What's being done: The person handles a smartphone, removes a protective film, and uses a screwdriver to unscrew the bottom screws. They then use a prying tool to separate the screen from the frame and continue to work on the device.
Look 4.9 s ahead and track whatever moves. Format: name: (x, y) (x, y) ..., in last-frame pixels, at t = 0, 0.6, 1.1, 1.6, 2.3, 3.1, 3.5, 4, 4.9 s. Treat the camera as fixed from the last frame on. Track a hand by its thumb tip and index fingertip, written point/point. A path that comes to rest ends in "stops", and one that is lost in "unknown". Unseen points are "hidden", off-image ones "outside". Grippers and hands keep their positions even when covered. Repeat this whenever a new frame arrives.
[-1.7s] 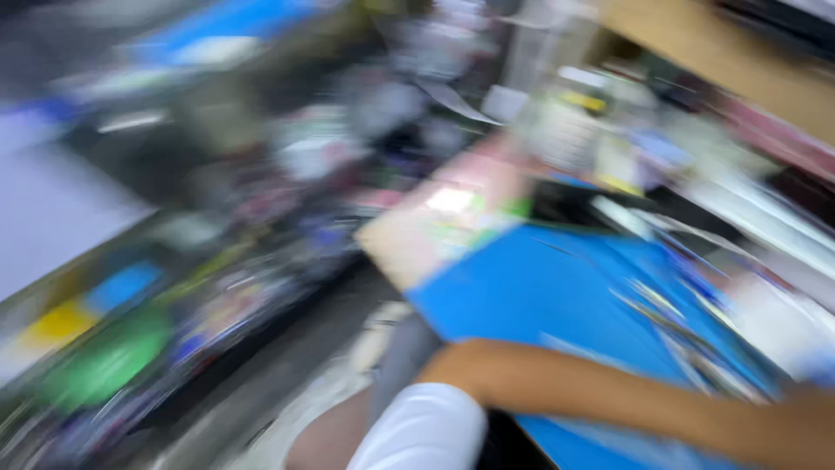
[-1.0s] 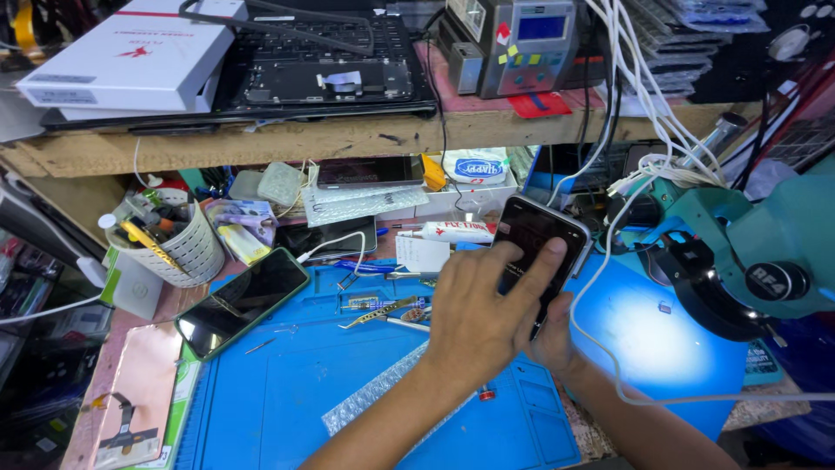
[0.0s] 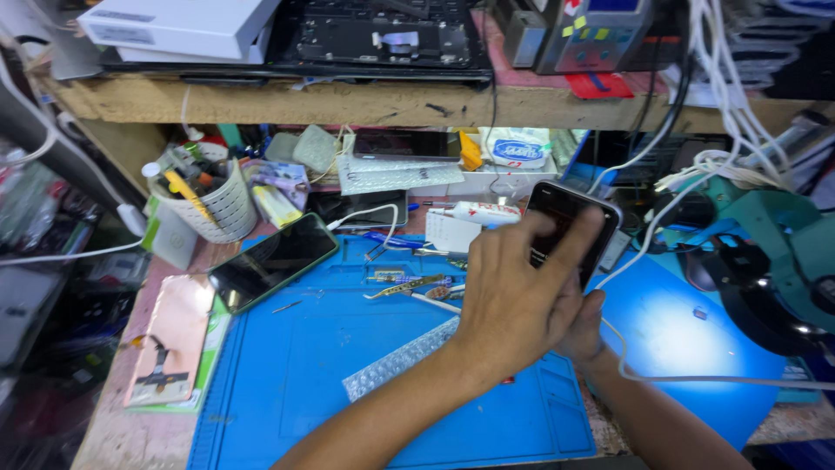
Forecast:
white smartphone with black screen: (568, 235) (422, 377) (413, 423) (423, 410) (406, 415) (358, 400) stops
thin gold-handled tool: hidden (494, 322) (494, 322) (494, 322) (494, 322) (494, 322) (494, 322) (494, 322) (445, 295)
left hand: (579, 282)/(592, 210) (378, 408)/(359, 380) (390, 423)/(389, 395) (408, 429)/(401, 403) (412, 469)/(381, 372) (345, 458)/(357, 359) (303, 326)/(303, 318) (318, 292)/(315, 290) (211, 363)/(217, 362)
right hand: (597, 290)/(536, 243) (460, 389)/(454, 360) (418, 442)/(398, 415) (453, 440)/(422, 405) (456, 408)/(454, 363) outside/(450, 447) outside/(443, 433) (462, 397)/(454, 366) (470, 308)/(470, 295)

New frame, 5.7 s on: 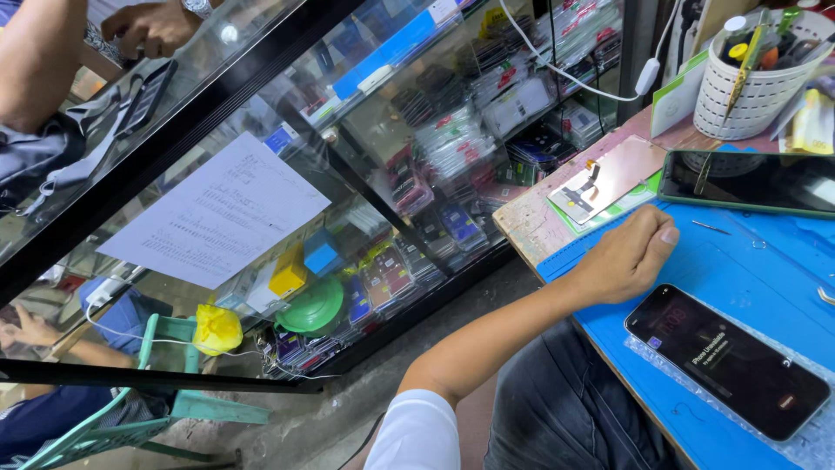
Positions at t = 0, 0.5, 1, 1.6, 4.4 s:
left hand: (671, 236)/(667, 236) (673, 232)/(676, 231) (792, 288)/(817, 301) (634, 202)/(642, 212) (812, 226)/(822, 237)

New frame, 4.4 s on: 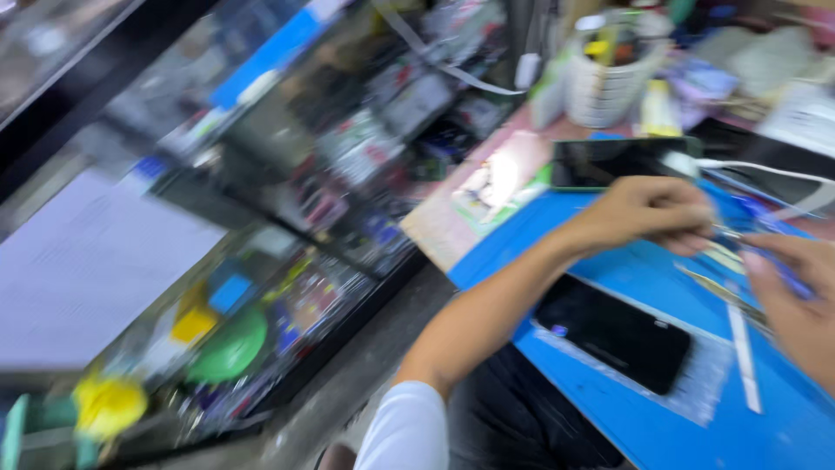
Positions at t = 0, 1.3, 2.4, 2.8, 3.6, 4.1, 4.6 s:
white smartphone with black screen: (611, 334) (633, 334) (608, 288) (591, 293) (585, 286) (602, 290) (697, 283)
blue precision screwdriver: (770, 264) outside outside outside (771, 446) outside hidden
left hand: (704, 217)/(712, 226) (651, 383)/(686, 310) (656, 374)/(711, 342) (673, 359)/(664, 326) (667, 352)/(641, 319) (655, 355)/(674, 313) (725, 310)/(722, 258)
right hand: (759, 276)/(762, 256) (793, 274)/(807, 249) outside outside/(799, 452) (687, 416)/(701, 401) (786, 450)/(794, 424) (732, 357)/(783, 299)

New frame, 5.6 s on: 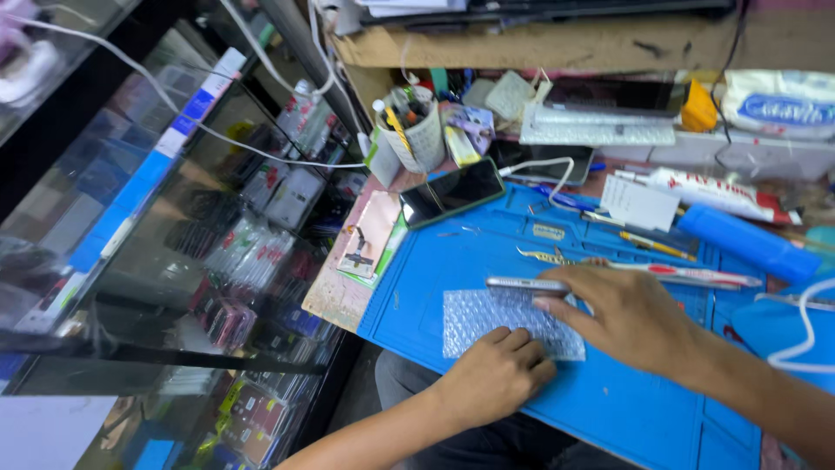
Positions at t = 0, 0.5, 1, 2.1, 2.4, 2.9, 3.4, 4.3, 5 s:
white smartphone with black screen: (527, 289) (530, 283) (519, 296) (514, 286) (518, 285) (539, 290) (529, 284) (511, 294) (502, 287)
blue precision screwdriver: hidden hidden hidden hidden hidden hidden hidden (609, 278) (551, 213)
left hand: (538, 385)/(532, 376) (544, 381)/(537, 373) (483, 296)/(478, 292) (515, 282)/(518, 276) (514, 286)/(513, 272) (519, 303)/(520, 281) (513, 297)/(522, 271) (513, 291)/(509, 275) (503, 284)/(506, 269)
right hand: (542, 308)/(543, 279) (543, 304)/(549, 270) (537, 314)/(537, 286) (536, 312)/(535, 276) (539, 310)/(535, 273) (536, 312)/(538, 282) (555, 301)/(558, 249) (596, 293)/(599, 243) (524, 238)/(557, 137)

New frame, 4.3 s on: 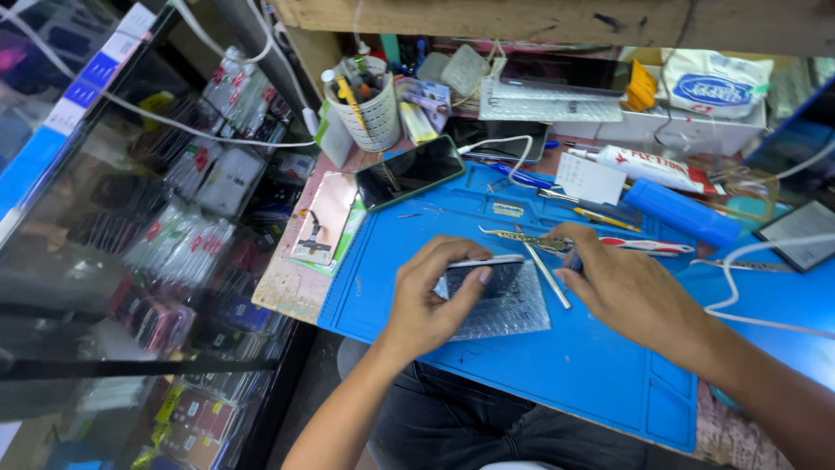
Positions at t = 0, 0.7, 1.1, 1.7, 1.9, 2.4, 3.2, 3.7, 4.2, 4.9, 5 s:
blue precision screwdriver: (573, 257) (531, 189) (518, 196) (513, 198) (516, 195) (509, 210) (505, 222) (493, 221) stops
right hand: (561, 273)/(564, 224) (501, 216)/(542, 110) (495, 223)/(515, 139) (493, 226)/(510, 145) (494, 225)/(511, 144) (490, 237)/(500, 165) (487, 253)/(490, 171) (481, 253)/(485, 176) (479, 256)/(483, 171) (481, 257)/(488, 169) (481, 253)/(489, 166)

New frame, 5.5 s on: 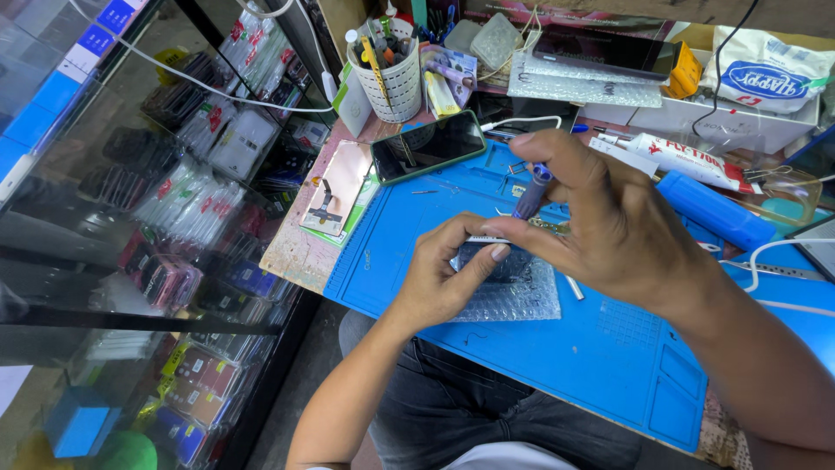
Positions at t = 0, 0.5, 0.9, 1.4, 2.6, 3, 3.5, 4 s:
white smartphone with black screen: (496, 255) (495, 256) (494, 253) (491, 259) (491, 256) (483, 263) (453, 267) (426, 271)
blue precision screwdriver: (531, 196) (530, 194) (536, 191) (526, 195) (537, 207) (536, 200) (484, 237) hidden
left hand: (501, 252)/(501, 236) (501, 253)/(501, 236) (500, 250)/(498, 233) (499, 255)/(496, 240) (505, 256)/(506, 240) (505, 259)/(505, 244) (468, 254)/(468, 243) (458, 263)/(454, 251)
right hand: (504, 233)/(529, 140) (506, 233)/(534, 136) (506, 235)/(535, 136) (499, 241)/(517, 140) (511, 239)/(541, 144) (515, 243)/(542, 150) (488, 274)/(477, 227) (500, 227)/(494, 142)

